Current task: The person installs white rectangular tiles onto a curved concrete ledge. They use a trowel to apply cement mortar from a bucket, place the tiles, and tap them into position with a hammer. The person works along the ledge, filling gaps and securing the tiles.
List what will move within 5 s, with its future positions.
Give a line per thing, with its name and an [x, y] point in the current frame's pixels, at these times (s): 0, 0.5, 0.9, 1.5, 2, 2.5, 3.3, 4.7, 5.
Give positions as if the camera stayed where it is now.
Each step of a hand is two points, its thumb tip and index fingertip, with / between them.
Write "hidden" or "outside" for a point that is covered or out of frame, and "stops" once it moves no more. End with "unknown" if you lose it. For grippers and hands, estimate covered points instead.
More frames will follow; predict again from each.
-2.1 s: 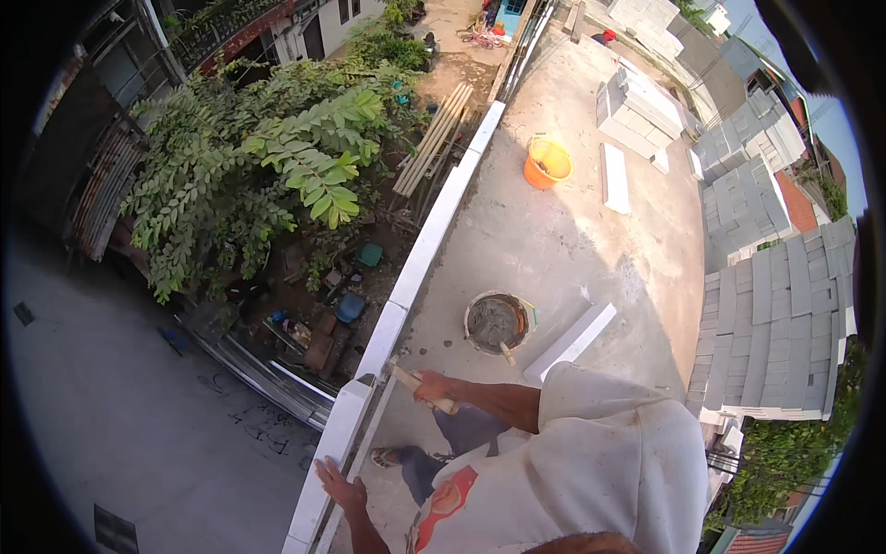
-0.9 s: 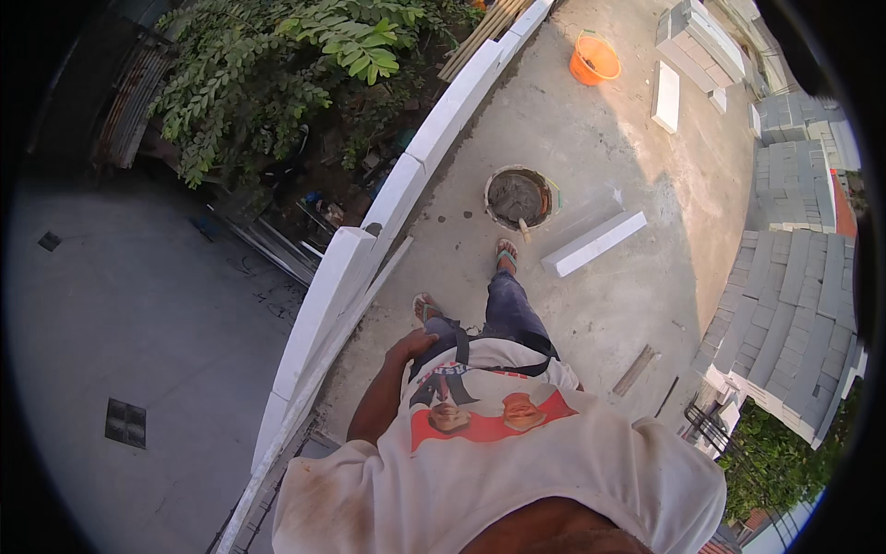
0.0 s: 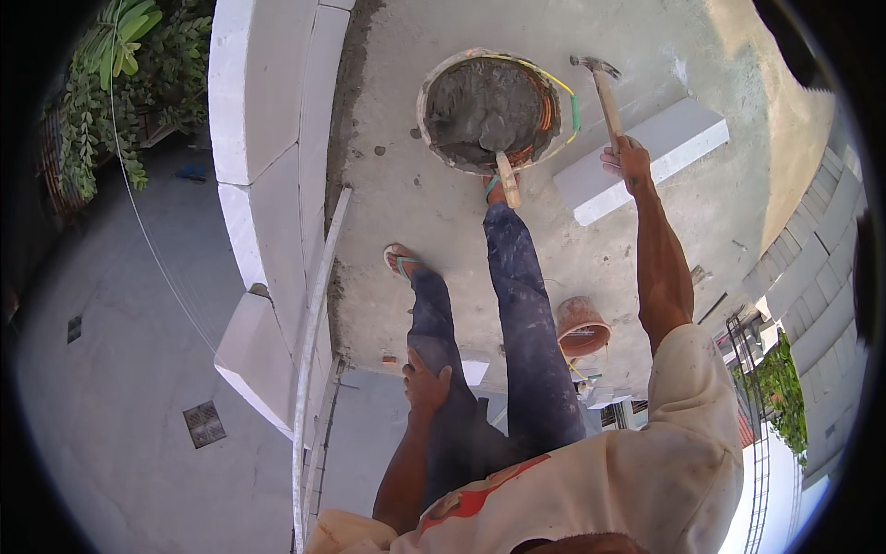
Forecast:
claw hammer with wooden handle: [608, 105] [587, 104] stops
mortar trowel with wooden handle: [501, 157] [488, 156] [509, 159] [475, 130] [475, 145] [300, 226] [270, 212] [293, 257] [297, 286]
left hand: [447, 369]/[405, 349] [442, 342]/[412, 331] [431, 337]/[408, 327] stops
right hand: [612, 138]/[615, 145] [487, 168]/[505, 160] [535, 166]/[544, 151] [489, 155]/[496, 147] [491, 174]/[500, 160] [369, 232]/[362, 207] [345, 196]/[304, 184] [351, 264]/[338, 249] [367, 272]/[336, 260]

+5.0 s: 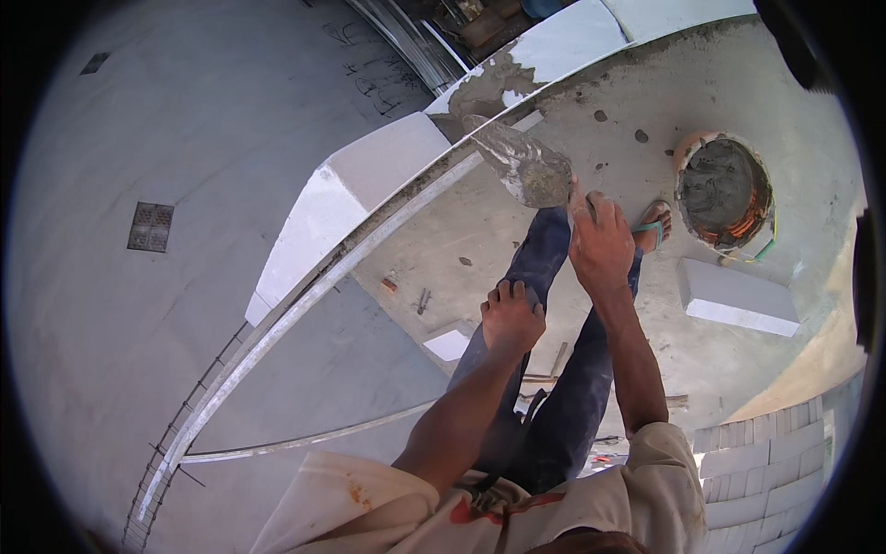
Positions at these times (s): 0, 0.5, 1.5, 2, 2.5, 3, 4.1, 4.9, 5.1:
mortar trowel with wooden handle: [533, 169] [574, 106] [722, 183] [694, 198] [725, 155] [678, 42] [745, 184] [707, 196] [739, 167]
right hand: [582, 219]/[575, 182] [624, 170]/[623, 118] [717, 205]/[721, 206] [690, 229]/[695, 226] [734, 211]/[746, 189] [745, 97]/[734, 48] [736, 208]/[736, 209] [703, 240]/[704, 237] [741, 217]/[750, 201]

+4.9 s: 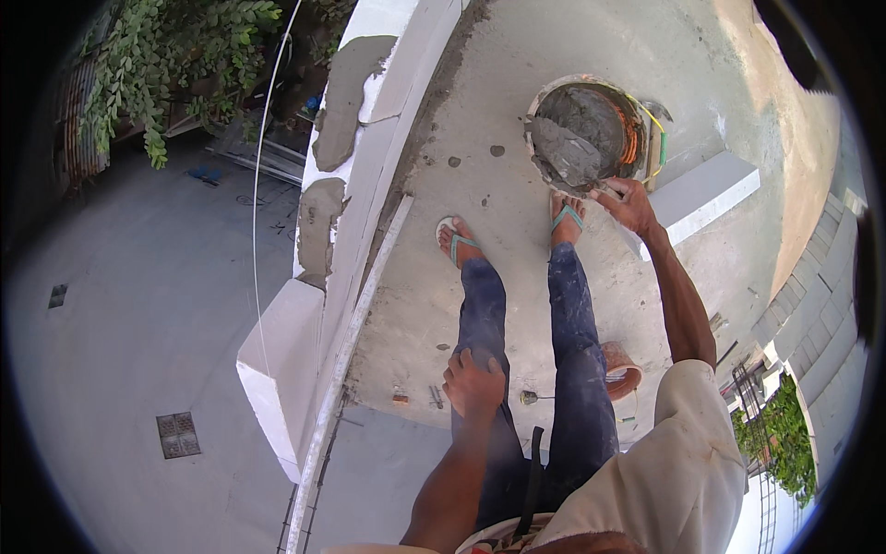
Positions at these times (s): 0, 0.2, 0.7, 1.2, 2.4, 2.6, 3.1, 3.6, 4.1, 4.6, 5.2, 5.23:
mortar trowel with wooden handle: [572, 157] [556, 116] outside [528, 43] outside [572, 82] [567, 149] [568, 170] outside outside [578, 144] [583, 144]
right hand: [594, 197]/[598, 193] [590, 156]/[589, 133] outside [580, 96]/[561, 48] [535, 20]/outside [589, 134]/[595, 105] [593, 169]/[593, 168] [594, 201]/[595, 194] outside outside [595, 187]/[600, 172] [596, 192]/[603, 179]

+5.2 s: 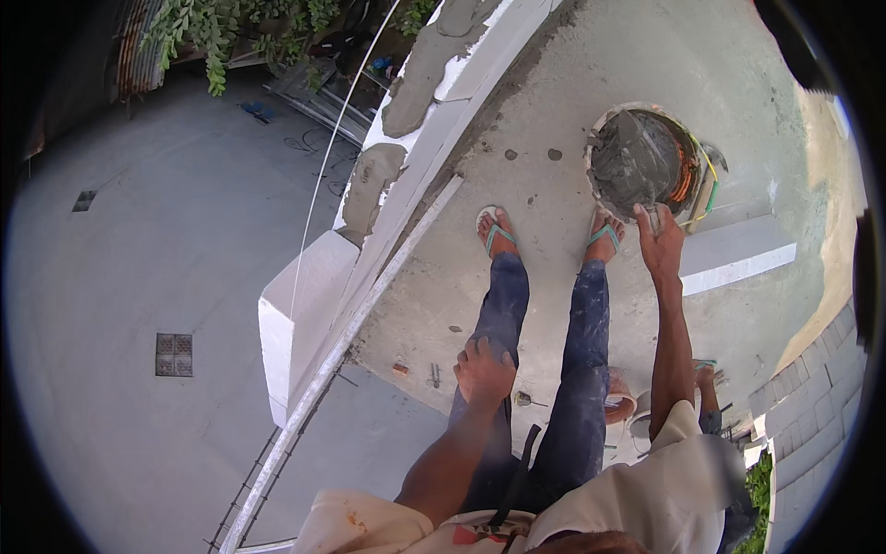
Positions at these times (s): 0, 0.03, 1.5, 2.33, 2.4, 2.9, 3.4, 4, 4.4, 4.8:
mortar trowel with wooden handle: [633, 166] [638, 168] [420, 250] [362, 316] [373, 328] [379, 319] [624, 192] [619, 202] stops
long white rectangular block: [731, 253] [731, 253] [731, 253] [731, 253] [731, 253] [731, 253] [731, 253] [724, 253] [723, 281] [710, 388]
left hand: [504, 357]/[481, 339] [504, 356]/[481, 339] [504, 354]/[483, 339] [512, 356]/[487, 338] [510, 356]/[486, 338] [487, 352]/[464, 338] [493, 353]/[475, 336] [508, 353]/[490, 334] [507, 370]/[491, 344] [547, 381]/[527, 351]
right hand: [639, 214]/[648, 201] [640, 219]/[649, 207] [456, 305]/[463, 288] [400, 363]/[396, 340] [409, 370]/[405, 348] [419, 367]/[420, 338] [594, 215]/[597, 225] [711, 245]/[730, 284] [717, 296]/[725, 311] [696, 415]/[717, 404]

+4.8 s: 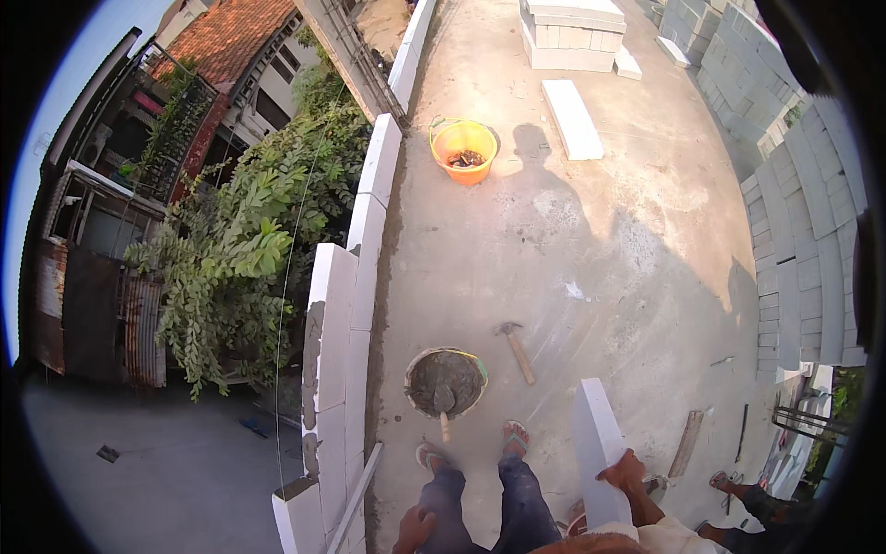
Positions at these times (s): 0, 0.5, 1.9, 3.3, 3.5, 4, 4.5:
long white rectangular block: [604, 454] [525, 412] [323, 400] [305, 396] [309, 398] [311, 405] [311, 405]
left hand: [433, 512]/[422, 504] [488, 426]/[525, 433] [345, 454]/[342, 423] [541, 327]/[546, 315] [535, 310]/[539, 300] [517, 288]/[519, 281] [518, 301]/[517, 296]
right hand: [598, 479]/[629, 456] [580, 509]/[611, 442] [336, 403]/[270, 386] [298, 384]/[270, 391] [306, 391]/[276, 397] [310, 403]/[282, 408] [309, 406]/[281, 410]

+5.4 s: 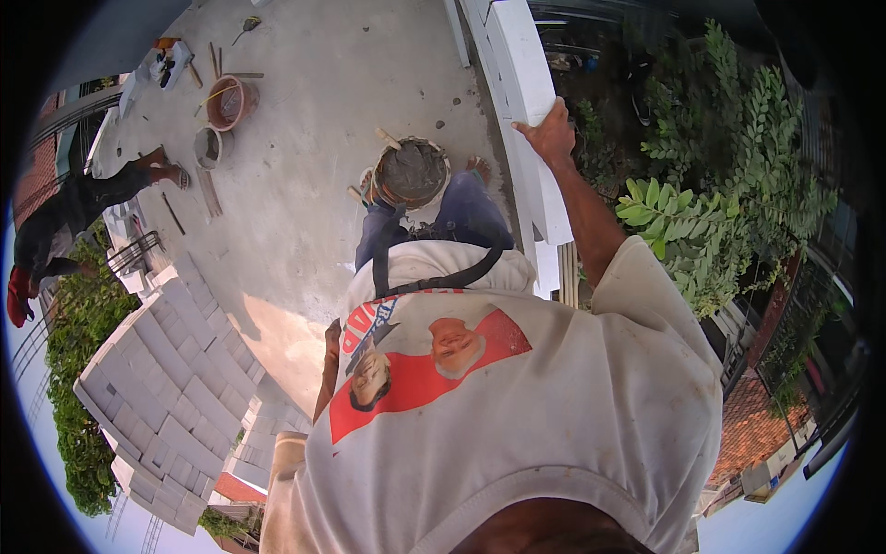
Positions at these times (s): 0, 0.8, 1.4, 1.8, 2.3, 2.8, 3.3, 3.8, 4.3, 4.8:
claw hammer with wooden handle: [357, 194] [357, 194] hidden hidden hidden [361, 215] [368, 242] [378, 280] [482, 212] [521, 116]
left hand: [347, 306]/[354, 300] [344, 294]/[351, 295] [343, 232]/[335, 224] [333, 223]/[329, 202] [316, 199]/[331, 165] [339, 164]/[358, 138] [342, 166]/[360, 142] [352, 154]/[358, 138] outside outside/[525, 6]
right hand: [515, 128]/[560, 100] [506, 125]/[553, 84] [513, 148]/[554, 114] [443, 220]/[478, 197] [401, 261]/[395, 265] [377, 216]/[367, 226] [366, 218]/[359, 223] [384, 269]/[379, 275] [465, 221]/[488, 215] [513, 128]/[533, 112]

